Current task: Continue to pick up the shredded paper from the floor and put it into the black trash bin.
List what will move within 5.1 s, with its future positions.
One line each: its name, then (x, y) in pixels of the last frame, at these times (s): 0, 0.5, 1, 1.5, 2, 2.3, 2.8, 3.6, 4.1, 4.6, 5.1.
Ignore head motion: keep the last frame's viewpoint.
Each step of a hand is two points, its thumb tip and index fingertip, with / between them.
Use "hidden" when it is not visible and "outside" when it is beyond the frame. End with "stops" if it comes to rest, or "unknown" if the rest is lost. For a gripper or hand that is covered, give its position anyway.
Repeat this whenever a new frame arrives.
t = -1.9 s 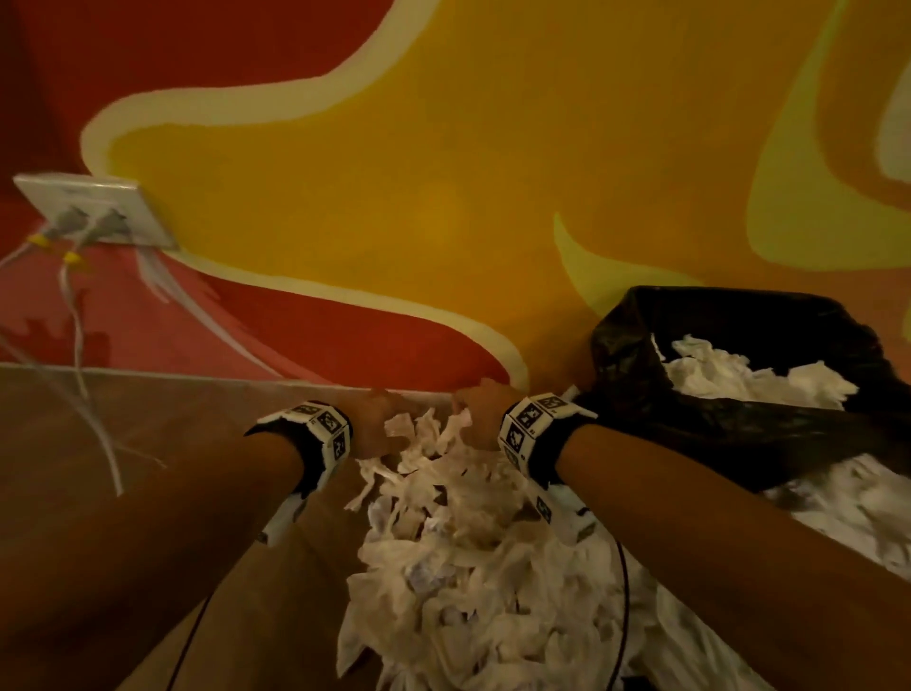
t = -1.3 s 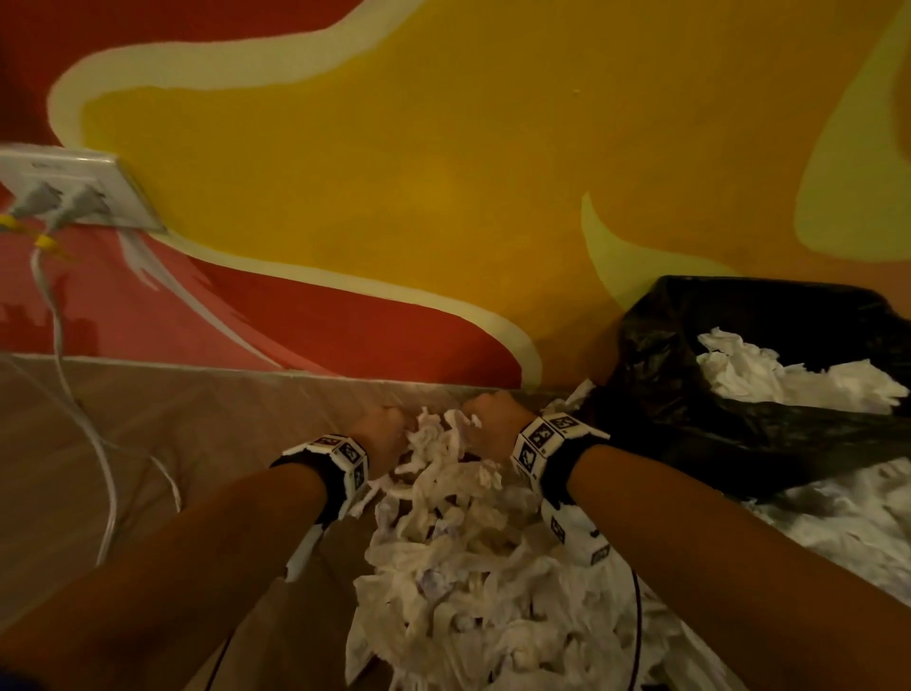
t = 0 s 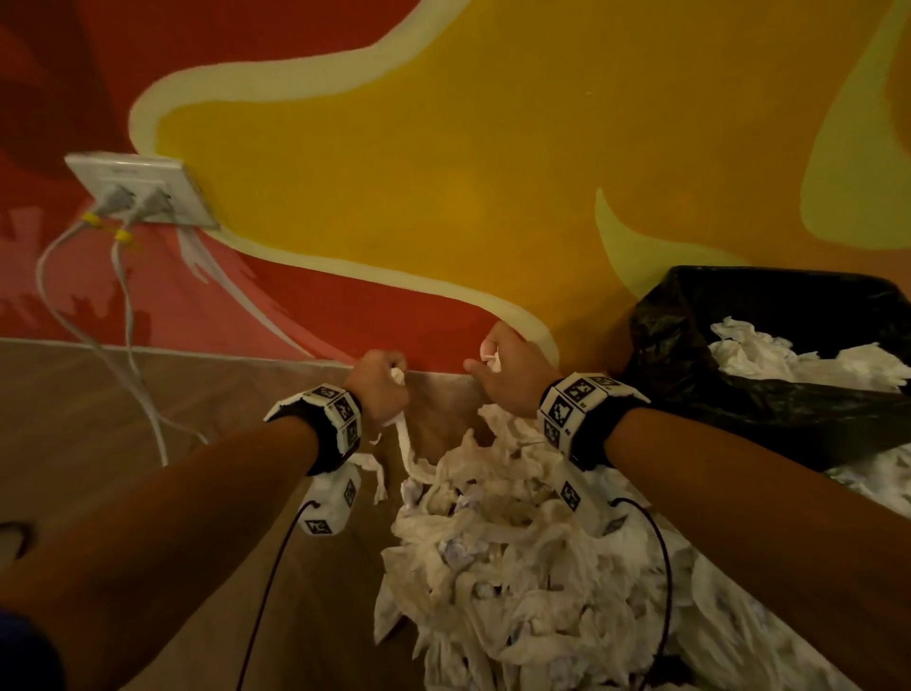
handful of white shredded paper: (399, 388) (367, 441) (377, 453) (386, 450) (414, 477) (417, 475) (428, 477) (442, 483) (465, 370) (537, 309) (580, 325)
handful of white shredded paper: (492, 362) (450, 428) (441, 409) (509, 392) (487, 384) (545, 401) (504, 488) (542, 423) (556, 412) (566, 377) (639, 346)
left hand: (386, 397)/(401, 387) (382, 445)/(380, 434) (393, 453)/(385, 464) (368, 414)/(364, 423) (433, 502)/(435, 460) (423, 480)/(415, 490) (442, 495)/(450, 462) (437, 501)/(446, 490) (493, 345)/(489, 364) (564, 268)/(558, 295) (640, 297)/(634, 322)
right hand: (468, 360)/(486, 354) (436, 437)/(434, 432) (447, 430)/(472, 446) (498, 400)/(525, 416) (485, 377)/(498, 394) (514, 408)/(546, 422) (500, 519)/(495, 478) (538, 443)/(542, 418) (525, 410)/(544, 443) (531, 380)/(529, 390) (612, 333)/(611, 319)

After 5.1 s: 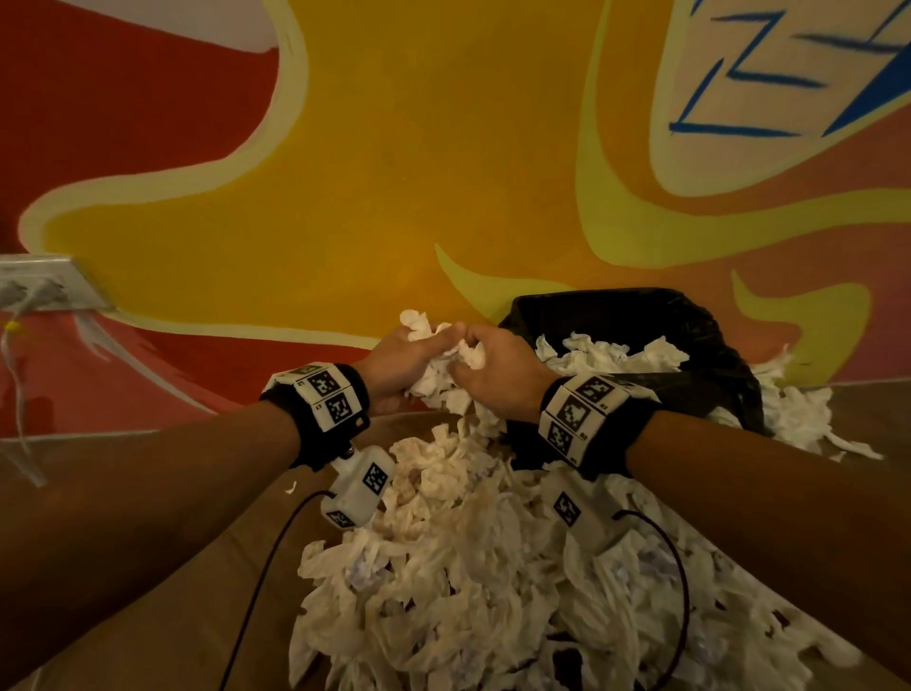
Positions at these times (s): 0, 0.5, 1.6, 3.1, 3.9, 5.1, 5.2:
handful of white shredded paper: (424, 353) (467, 313) (586, 332) hidden hidden hidden hidden
handful of white shredded paper: (471, 363) (544, 334) (638, 349) hidden hidden hidden hidden
left hand: (463, 325)/(469, 345) (492, 294)/(487, 296) (615, 335)/(591, 345) (649, 346)/(622, 349) (463, 322)/(445, 350) unknown
right hand: (448, 356)/(448, 345) (548, 293)/(529, 309) (642, 354)/(634, 320) (646, 358)/(646, 363) (503, 327)/(500, 332) (443, 436)/(442, 420) (435, 437)/(436, 423)

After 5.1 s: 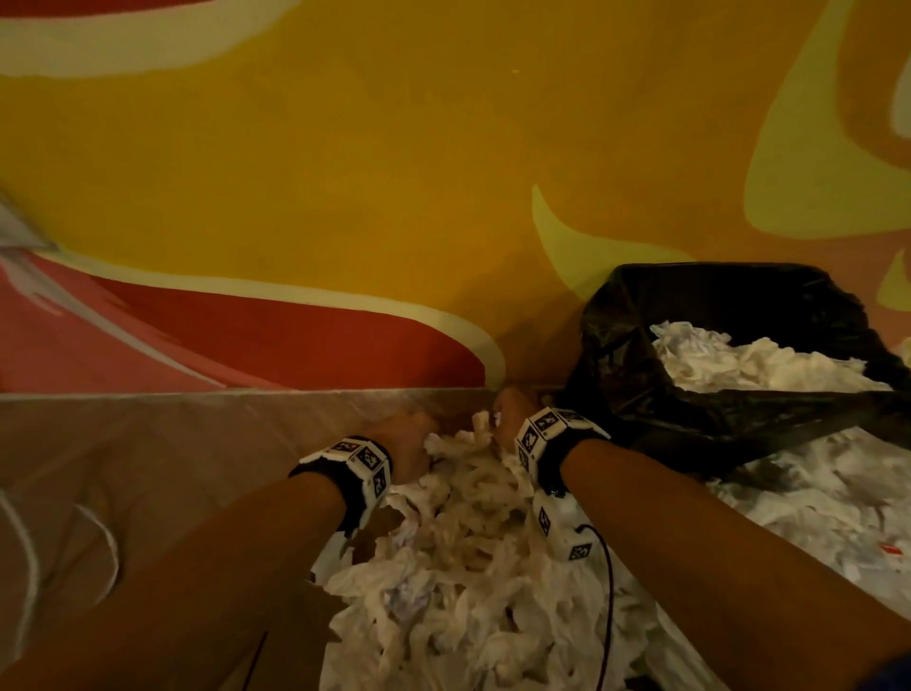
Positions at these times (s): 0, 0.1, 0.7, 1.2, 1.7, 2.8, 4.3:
handful of white shredded paper: hidden hidden (415, 391) (406, 423) (430, 453) (395, 464) (420, 354)
handful of white shredded paper: hidden hidden (485, 397) (507, 402) (546, 415) (451, 454) (540, 407)
right hand: (493, 425)/(499, 410) (483, 425)/(491, 413) (474, 392)/(499, 416) (480, 413)/(490, 401) (516, 404)/(516, 409) (455, 457)/(473, 465) (509, 424)/(505, 420)

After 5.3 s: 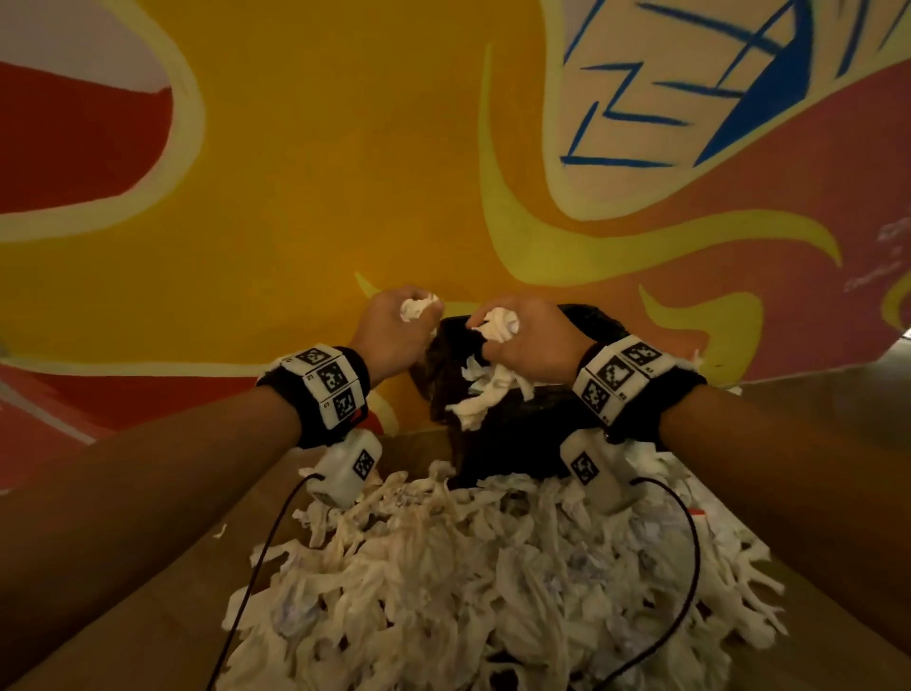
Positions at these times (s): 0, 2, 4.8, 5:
handful of white shredded paper: (417, 308) (517, 360) hidden hidden
handful of white shredded paper: (494, 356) (554, 375) hidden hidden
handful of white shredded paper: hidden hidden (358, 442) (393, 444)
left hand: (443, 298)/(438, 303) (549, 374)/(535, 369) unknown
right hand: (480, 345)/(472, 330) (553, 364)/(578, 379) (332, 449)/(366, 436) (385, 451)/(381, 444)

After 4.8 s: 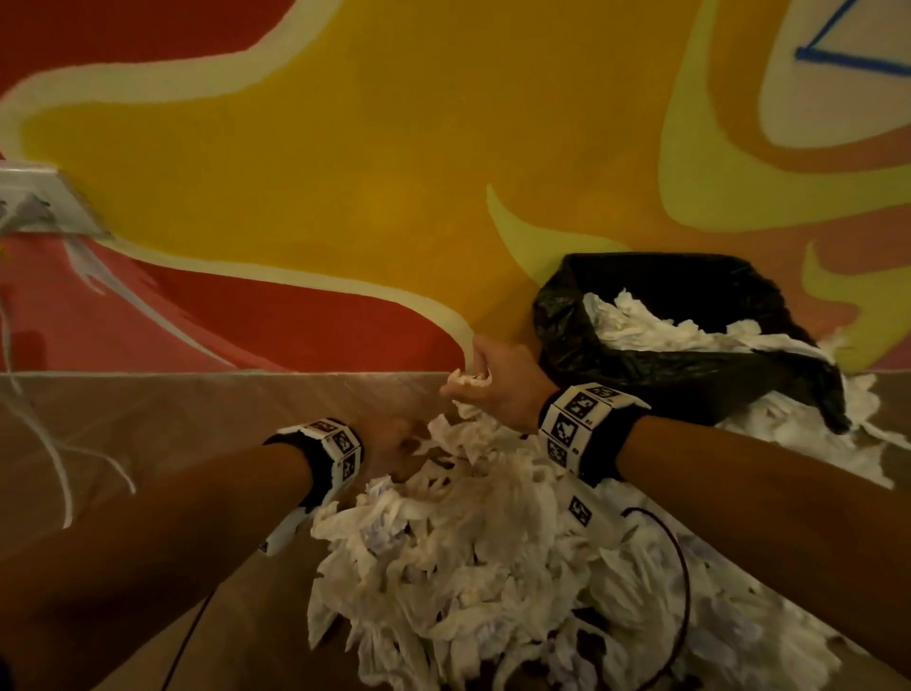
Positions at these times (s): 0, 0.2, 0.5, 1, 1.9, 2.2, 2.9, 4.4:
handful of white shredded paper: (471, 380) (502, 387) (530, 429) (548, 427) (435, 426) (435, 415) (426, 382) (707, 259)
handful of white shredded paper: hidden hidden hidden (463, 430) (331, 424) (348, 458) (358, 421) (625, 243)
right hand: (441, 384)/(481, 375) (492, 393)/(489, 385) (523, 431)/(513, 425) (532, 432)/(538, 435) (435, 449)/(445, 440) (435, 458)/(433, 440) (413, 399)/(433, 378) (718, 191)/(706, 214)

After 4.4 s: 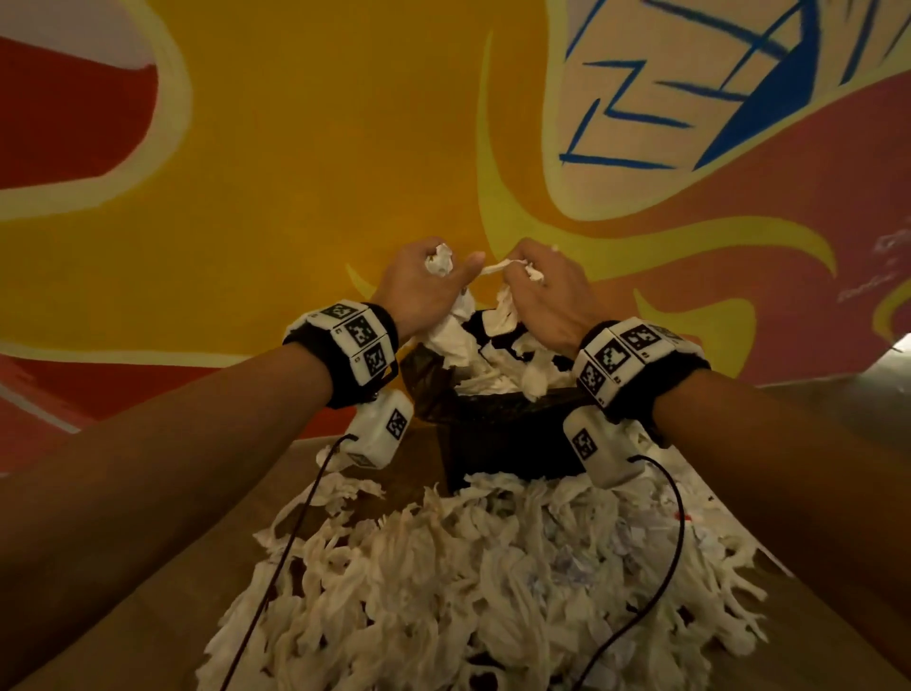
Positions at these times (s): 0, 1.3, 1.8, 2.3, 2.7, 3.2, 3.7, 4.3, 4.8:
handful of white shredded paper: (515, 313) (522, 370) (564, 364) hidden hidden hidden hidden hidden hidden
handful of white shredded paper: (448, 306) (486, 361) (523, 370) hidden hidden hidden hidden hidden hidden
handful of white shredded paper: hidden hidden hidden hidden hidden hidden (321, 456) (309, 487) (311, 489)
left hand: (487, 247)/(460, 272) (495, 347)/(503, 338) (515, 382)/(498, 387) (519, 375)/(492, 388) (413, 341)/(422, 348) (250, 487)/(264, 491) (286, 559)/(276, 558) (272, 553)/(263, 549) (288, 568)/(282, 548)
right hand: (509, 261)/(508, 278) (534, 371)/(543, 381) (545, 366)/(561, 366) (529, 353)/(548, 381) (430, 303)/(439, 330) (324, 456)/(325, 447) (324, 506)/(312, 476) (308, 467)/(310, 475) (301, 502)/(306, 491)

